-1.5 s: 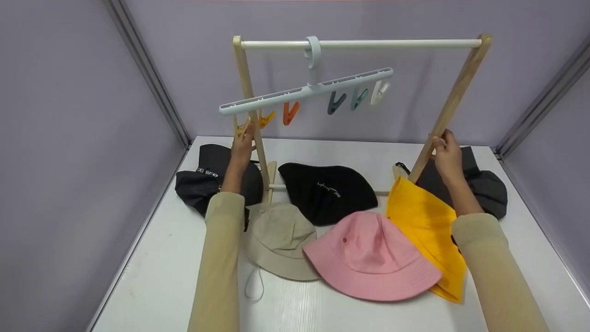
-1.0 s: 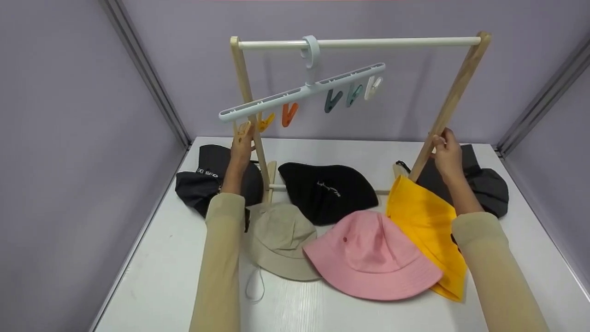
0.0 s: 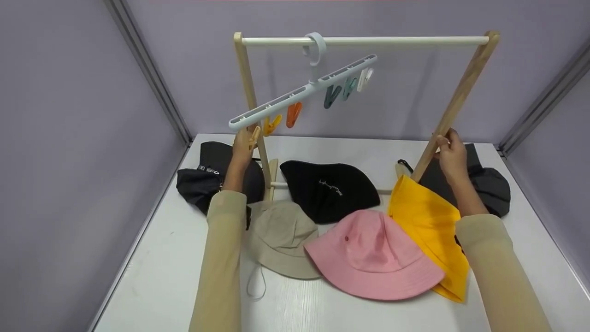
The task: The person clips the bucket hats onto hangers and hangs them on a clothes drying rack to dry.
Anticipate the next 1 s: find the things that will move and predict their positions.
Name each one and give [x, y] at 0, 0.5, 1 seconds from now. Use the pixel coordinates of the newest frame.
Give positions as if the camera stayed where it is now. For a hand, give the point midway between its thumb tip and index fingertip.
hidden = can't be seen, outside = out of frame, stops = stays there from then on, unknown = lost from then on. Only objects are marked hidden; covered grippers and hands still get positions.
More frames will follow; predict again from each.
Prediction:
left hand: [251, 125] [247, 122] [236, 117]

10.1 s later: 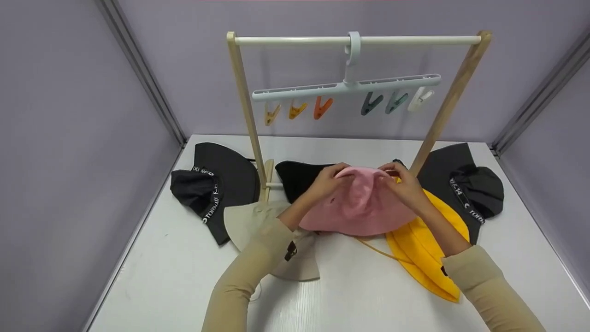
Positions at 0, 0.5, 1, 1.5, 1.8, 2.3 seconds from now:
pink bucket hat: [360, 202] [364, 198] [368, 188] [370, 180] stops
left hand: [354, 174] [358, 170] [363, 165] [361, 154] [359, 150] [357, 151]
right hand: [379, 173] [377, 167] [378, 154] [380, 147] [399, 124] [416, 96]

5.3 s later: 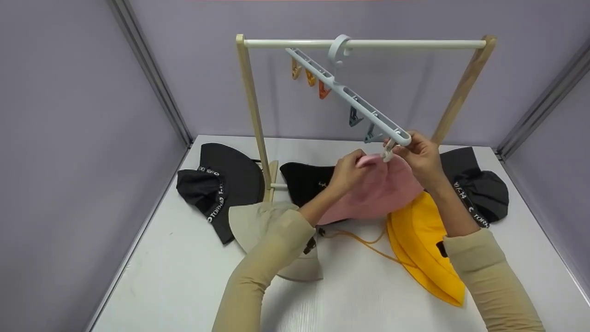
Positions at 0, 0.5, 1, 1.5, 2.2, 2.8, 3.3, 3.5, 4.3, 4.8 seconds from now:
light blue hanger with colored clips: [337, 87] [338, 85] [338, 85] [331, 83] [327, 78] [325, 78] [325, 82] [323, 81] [324, 86] [327, 87]
pink bucket hat: [377, 189] [378, 193] [379, 191] [380, 192] [377, 201] [374, 202] [380, 197] [383, 196] [390, 192] [395, 186]
left hand: [370, 164] [373, 167] [374, 164] [375, 165] [366, 173] [366, 178] [367, 198] [366, 202] [380, 190] [397, 180]
right hand: [391, 144] [386, 145] [387, 146] [386, 147] [375, 151] [374, 149] [383, 143] [385, 142] [390, 154] [396, 159]

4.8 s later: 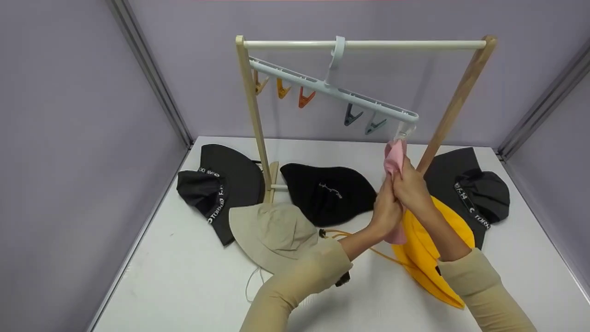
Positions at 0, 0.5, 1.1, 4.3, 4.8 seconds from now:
pink bucket hat: [395, 187] [404, 166] [400, 169] [384, 187] [384, 187]
left hand: [397, 181] [409, 195] [414, 205] unknown
right hand: [396, 160] [417, 144] [414, 153] [458, 239] [452, 232]

